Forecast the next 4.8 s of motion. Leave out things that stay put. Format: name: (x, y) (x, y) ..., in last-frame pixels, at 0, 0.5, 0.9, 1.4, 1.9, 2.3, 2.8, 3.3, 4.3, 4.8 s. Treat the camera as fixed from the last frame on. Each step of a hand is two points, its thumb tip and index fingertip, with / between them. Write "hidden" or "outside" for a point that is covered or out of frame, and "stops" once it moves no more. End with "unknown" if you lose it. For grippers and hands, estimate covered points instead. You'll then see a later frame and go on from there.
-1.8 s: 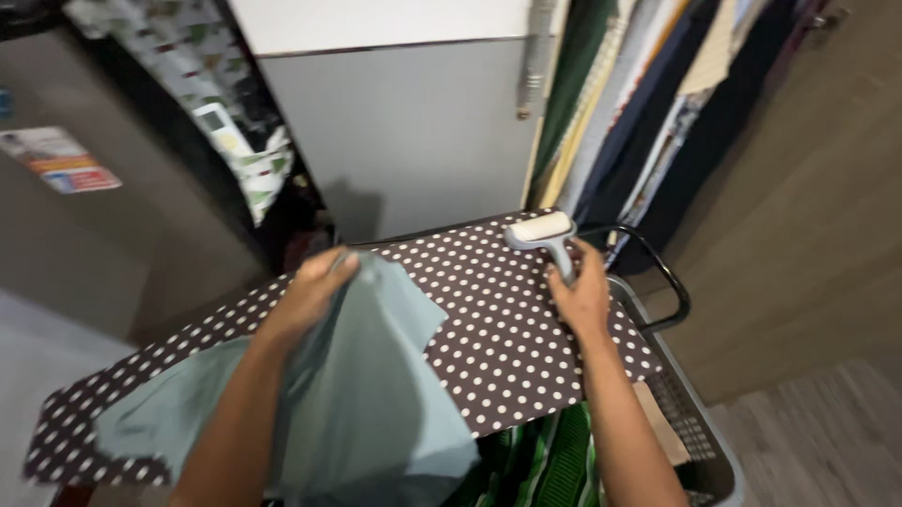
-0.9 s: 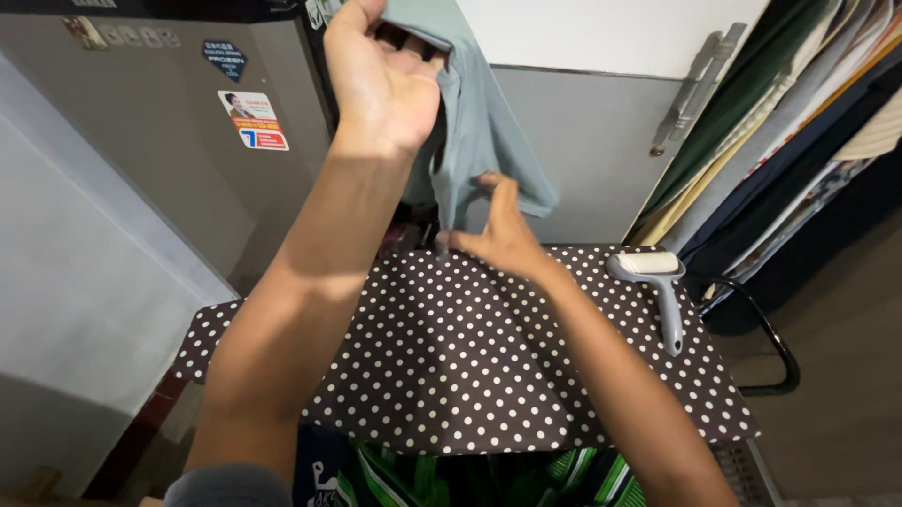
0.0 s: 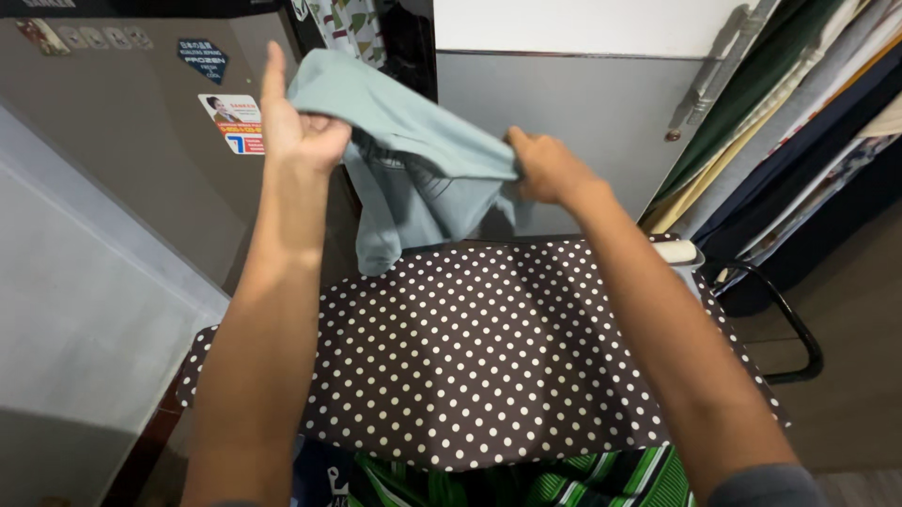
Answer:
light blue-green T-shirt: (416, 162) (405, 146) (419, 308) (419, 323) (416, 341) (423, 344) (432, 355) (435, 345) (436, 349) (442, 352)
left hand: (276, 54)/(312, 62) (230, 113)/(260, 104) (294, 356)/(295, 387) (271, 367)/(265, 351) (262, 387)/(222, 378) (458, 444)/(447, 430) (489, 469)/(467, 457) (562, 385)/(562, 324) (558, 415)/(559, 345) (567, 457)/(584, 408)
right hand: (521, 177)/(509, 142) (610, 93)/(599, 79) (583, 246)/(581, 241) (614, 326)/(574, 307) (625, 375)/(588, 357) (615, 327)/(625, 325) (607, 320)/(627, 308) (575, 374)/(589, 332) (563, 353)/(571, 316) (586, 363)/(596, 324)

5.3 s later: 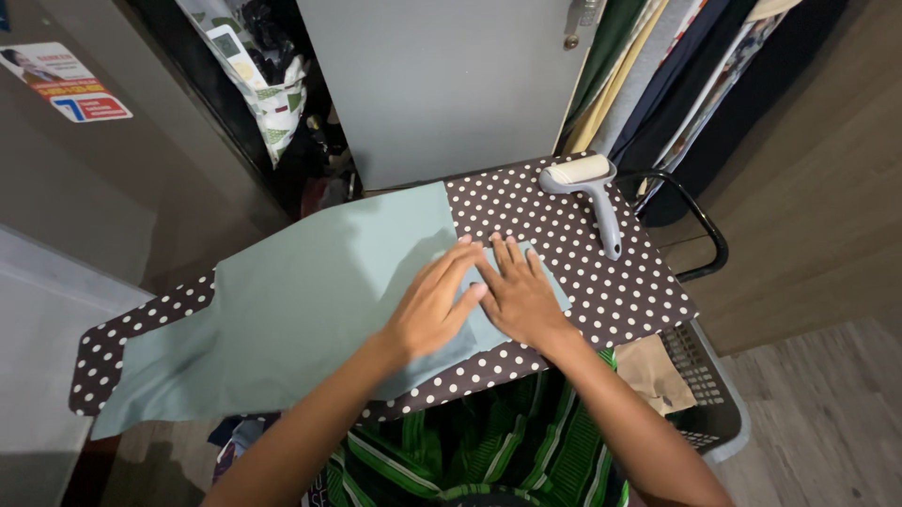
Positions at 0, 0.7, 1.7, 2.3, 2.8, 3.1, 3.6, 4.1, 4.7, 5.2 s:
light blue-green T-shirt: (341, 296) (310, 289) stops
lint roller with gray handle: (581, 176) (581, 176) (527, 274) (534, 294) (514, 298) (549, 285) (480, 307) (497, 262) (458, 276) (470, 264)
left hand: (480, 296)/(477, 255) (473, 331)/(466, 268) (462, 369)/(439, 257) (457, 377)/(428, 260) (458, 373)/(422, 261) (454, 374)/(427, 261) (442, 247)/(440, 237) (434, 256)/(430, 247) (426, 264)/(425, 236) (426, 262)/(423, 237)
right hand: (477, 283)/(480, 242) (488, 286)/(518, 245) (575, 251)/(560, 252) (560, 277)/(545, 272) (540, 284)/(529, 282) (582, 267)/(566, 266) (508, 293)/(501, 289) (523, 240)/(513, 239) (487, 259)/(483, 257) (496, 250)/(489, 246)

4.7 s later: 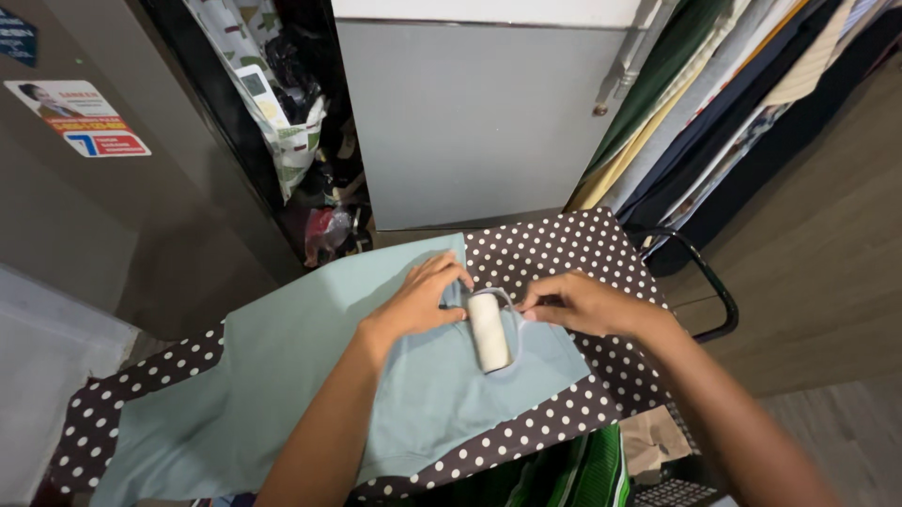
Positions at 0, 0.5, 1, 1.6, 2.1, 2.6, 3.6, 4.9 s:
lint roller with gray handle: (495, 331) (509, 320) (555, 311) (565, 307) (505, 314) (495, 314) (558, 302) (517, 298)
left hand: (464, 317)/(466, 289) (464, 315)/(463, 289) (463, 310)/(462, 297) (462, 309)/(456, 292) (458, 312)/(454, 291) (460, 313)/(455, 291) (458, 310)/(454, 288) (445, 310)/(445, 281)
right hand: (532, 320)/(527, 317) (543, 311)/(534, 306) (593, 299)/(581, 297) (599, 292)/(585, 288) (538, 303)/(526, 296) (529, 301)/(517, 293) (590, 283)/(575, 278) (553, 277)/(540, 275)

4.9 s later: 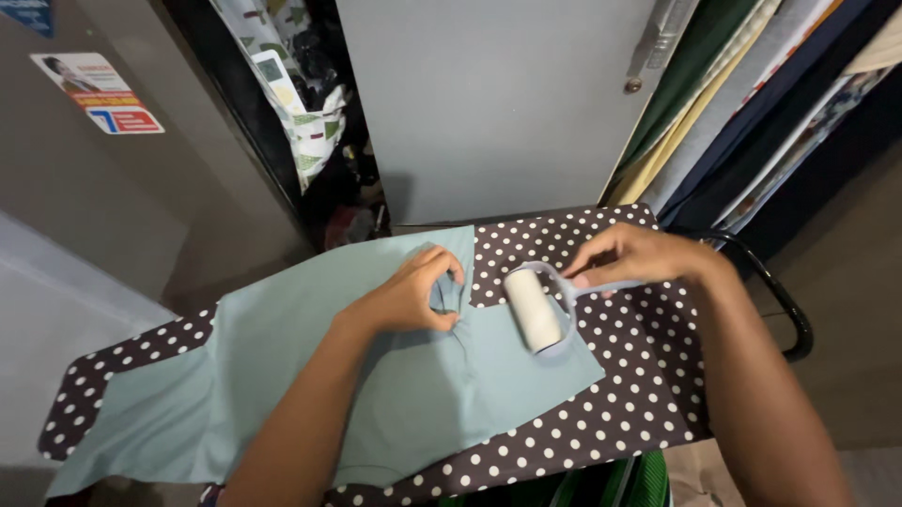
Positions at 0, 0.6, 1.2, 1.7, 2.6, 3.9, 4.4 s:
lint roller with gray handle: (538, 308) (543, 306) (536, 311) (520, 314) (530, 313) (601, 295) (487, 360)
left hand: (453, 322)/(453, 287) (452, 314)/(441, 306) (450, 321)/(437, 301) (452, 322)/(440, 302) (456, 326)/(452, 261) (453, 317)/(457, 306) (464, 314)/(465, 304)
right hand: (580, 285)/(565, 281) (583, 288)/(586, 285) (576, 297)/(583, 297) (566, 299)/(573, 301) (573, 295)/(565, 294) (645, 281)/(631, 277) (523, 342)/(513, 332)

